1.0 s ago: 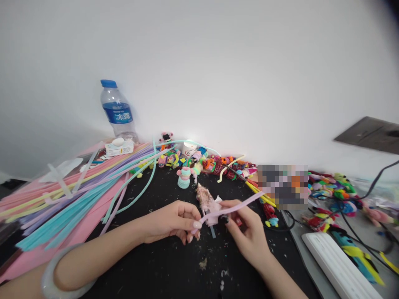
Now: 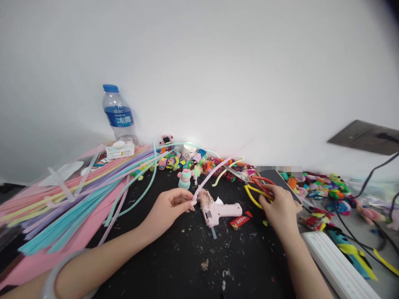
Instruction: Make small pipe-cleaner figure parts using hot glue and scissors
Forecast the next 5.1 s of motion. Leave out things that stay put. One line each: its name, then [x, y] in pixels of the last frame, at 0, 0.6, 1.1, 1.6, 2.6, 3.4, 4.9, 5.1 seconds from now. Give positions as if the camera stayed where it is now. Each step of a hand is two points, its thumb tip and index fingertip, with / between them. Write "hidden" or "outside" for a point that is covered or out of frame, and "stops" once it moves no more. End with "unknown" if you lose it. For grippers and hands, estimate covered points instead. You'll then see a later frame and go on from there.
scissors with yellow and red handles: [251, 185] [272, 183] [256, 197] [244, 212] [228, 223] [228, 224] [259, 183] [253, 178]
long pale pink pipe cleaner: [212, 173] [204, 162] [218, 162] [209, 155] [254, 174] [259, 184] [223, 185] [223, 185]
small pink pipe-cleaner piece: [193, 203] [189, 196] [189, 195] [189, 193] [196, 202] [196, 203] [194, 195] [195, 197]
left hand: [194, 203]/[194, 201] [189, 194]/[189, 192] [191, 194]/[192, 190] [191, 192]/[191, 187] [198, 203]/[193, 195] [198, 203]/[194, 195] [192, 196]/[194, 194] [192, 198]/[195, 198]
right hand: [263, 195]/[262, 188] [269, 193]/[270, 191] [252, 203]/[256, 201] [240, 216]/[246, 215] [226, 232]/[238, 234] [227, 233]/[238, 234] [259, 190]/[262, 181] [256, 182]/[259, 176]

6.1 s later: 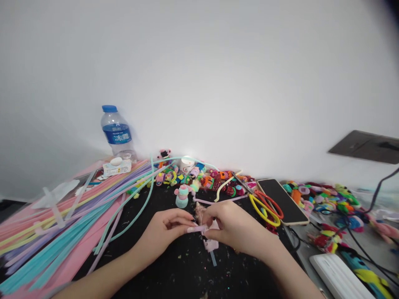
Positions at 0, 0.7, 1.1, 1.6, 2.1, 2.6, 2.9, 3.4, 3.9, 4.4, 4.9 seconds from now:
small pink pipe-cleaner piece: [197, 229] [202, 231] [207, 230] [206, 230] [201, 224] [198, 222] [192, 231] [193, 234] [188, 219] [185, 213] [188, 217]
mint green pipe cleaner: [145, 208] [145, 208] [145, 208] [151, 191] [151, 212] [175, 217] [186, 215] [187, 213] [242, 241] [229, 248] [234, 255]
left hand: [194, 228]/[194, 221] [186, 214]/[188, 215] [162, 190]/[158, 191] [154, 188]/[148, 196] [168, 193]/[162, 207] [179, 211]/[185, 207] [191, 229]/[189, 238] [190, 228]/[189, 242] [185, 215]/[188, 228] [183, 209]/[186, 221] [186, 215]/[191, 223]
right hand: [207, 228]/[206, 231] [206, 230]/[207, 239] [214, 227]/[214, 231] [212, 228]/[213, 232] [207, 224]/[211, 227] [201, 223]/[210, 228] [198, 230]/[203, 234] [212, 202]/[215, 217] [230, 181]/[226, 199] [197, 211]/[191, 219] [199, 219]/[196, 224]

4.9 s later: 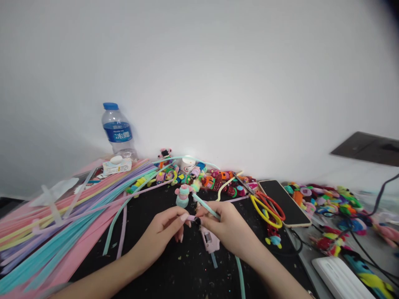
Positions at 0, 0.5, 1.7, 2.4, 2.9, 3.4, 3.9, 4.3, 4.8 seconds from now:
pink hot glue gun: [210, 237] [210, 237] hidden [231, 227] [227, 226] [228, 231] [232, 227] stops
small pink pipe-cleaner piece: [190, 218] [193, 233] [183, 214] [189, 220] [184, 207] [177, 208] [180, 206] [177, 206] [181, 200]
mint green pipe cleaner: [236, 257] [246, 263] [159, 256] [161, 258] [148, 254] [133, 250] [134, 252] [138, 253] [143, 251]
left hand: [187, 215]/[192, 223] [192, 233]/[195, 230] [186, 212]/[182, 207] [192, 218]/[190, 216] [184, 206]/[184, 205] [176, 208]/[179, 201] [179, 205]/[180, 198] [180, 202]/[180, 198] [180, 198]/[185, 198]
right hand: [201, 220]/[197, 224] [206, 227]/[199, 233] unknown

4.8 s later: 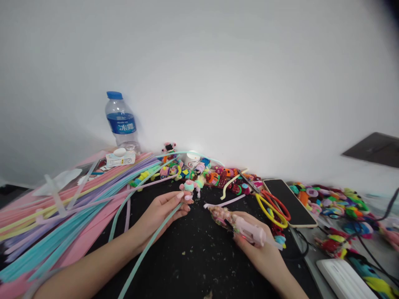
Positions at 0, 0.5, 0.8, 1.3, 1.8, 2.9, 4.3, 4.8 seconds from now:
pink hot glue gun: [241, 227] [240, 230] [235, 233] [235, 236] [245, 225] [236, 233] [232, 234] [243, 225]
long pale pink pipe cleaner: [225, 203] [225, 203] [225, 203] [219, 209] [213, 213] [219, 210] stops
small pink pipe-cleaner piece: [186, 196] [189, 204] [194, 204] [190, 214] [189, 218] [194, 219] [195, 222] [192, 215]
mint green pipe cleaner: [148, 247] [157, 252] [171, 256] [169, 256] [166, 258] [171, 261] [169, 261] [167, 259]
left hand: [185, 194]/[191, 194] [188, 206]/[189, 207] [193, 220]/[199, 215] [190, 213]/[195, 216] [189, 217]/[189, 220] [193, 223]/[187, 222] [193, 225]/[186, 224] [193, 219]/[184, 216]
right hand: [234, 234]/[229, 224] [235, 238]/[227, 227] [232, 241]/[225, 230] [233, 244]/[223, 233] [238, 229]/[232, 222] [229, 240]/[235, 249] [227, 243]/[236, 254] [236, 231]/[231, 227]

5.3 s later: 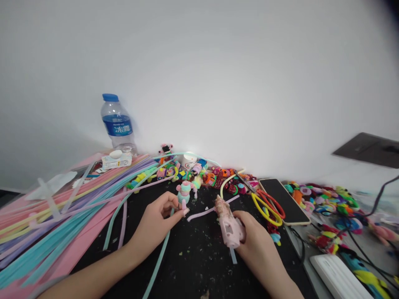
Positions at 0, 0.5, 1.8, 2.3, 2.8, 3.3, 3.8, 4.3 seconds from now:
pink hot glue gun: [229, 226] [229, 245] [223, 251] [224, 232] [224, 223] [227, 216] stops
long pale pink pipe cleaner: [212, 209] [212, 209] [194, 199] [168, 163] [139, 162] [160, 190] stops
small pink pipe-cleaner piece: [185, 208] [186, 209] [186, 218] [189, 234] [146, 188] [197, 227] [214, 228] [199, 218]
mint green pipe cleaner: [161, 257] [162, 256] [149, 257] [163, 244] [120, 241] [172, 245] [188, 254] [244, 250]
left hand: [186, 209]/[178, 210] [189, 212]/[180, 211] [192, 223]/[185, 214] [182, 230]/[186, 232] [151, 189]/[138, 187] [201, 234]/[184, 216] [220, 237]/[205, 219] [202, 224]/[193, 213]
right hand: [235, 234]/[230, 220] [243, 253]/[234, 242] [246, 262]/[225, 245] [238, 242]/[225, 223] [236, 234]/[226, 214] [226, 227]/[219, 201] [229, 211]/[223, 218] [233, 207]/[228, 215]

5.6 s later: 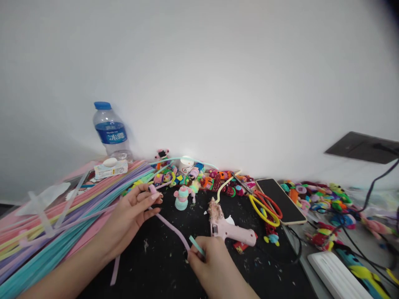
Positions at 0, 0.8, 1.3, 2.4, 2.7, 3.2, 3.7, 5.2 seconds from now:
long pale pink pipe cleaner: [173, 228] [148, 244] [152, 221] stops
small pink pipe-cleaner piece: [153, 192] [152, 192] [157, 192] [206, 241] [204, 239] stops
mint green pipe cleaner: [197, 246] [188, 252] [202, 268] [213, 235] [211, 235] [209, 237] [208, 238] [207, 235]
left hand: [159, 195]/[153, 190] [157, 194]/[152, 190] [162, 194]/[155, 193] [209, 247]/[199, 240] [208, 244]/[199, 235] [209, 245]/[207, 241] [207, 248]/[205, 247] [207, 247]/[208, 243]
right hand: [194, 253]/[195, 268] [177, 255]/[164, 268] [200, 279]/outside [221, 234]/[219, 245] [221, 236]/[219, 245] [219, 237]/[218, 247] [218, 239]/[216, 248] [217, 238]/[212, 244]

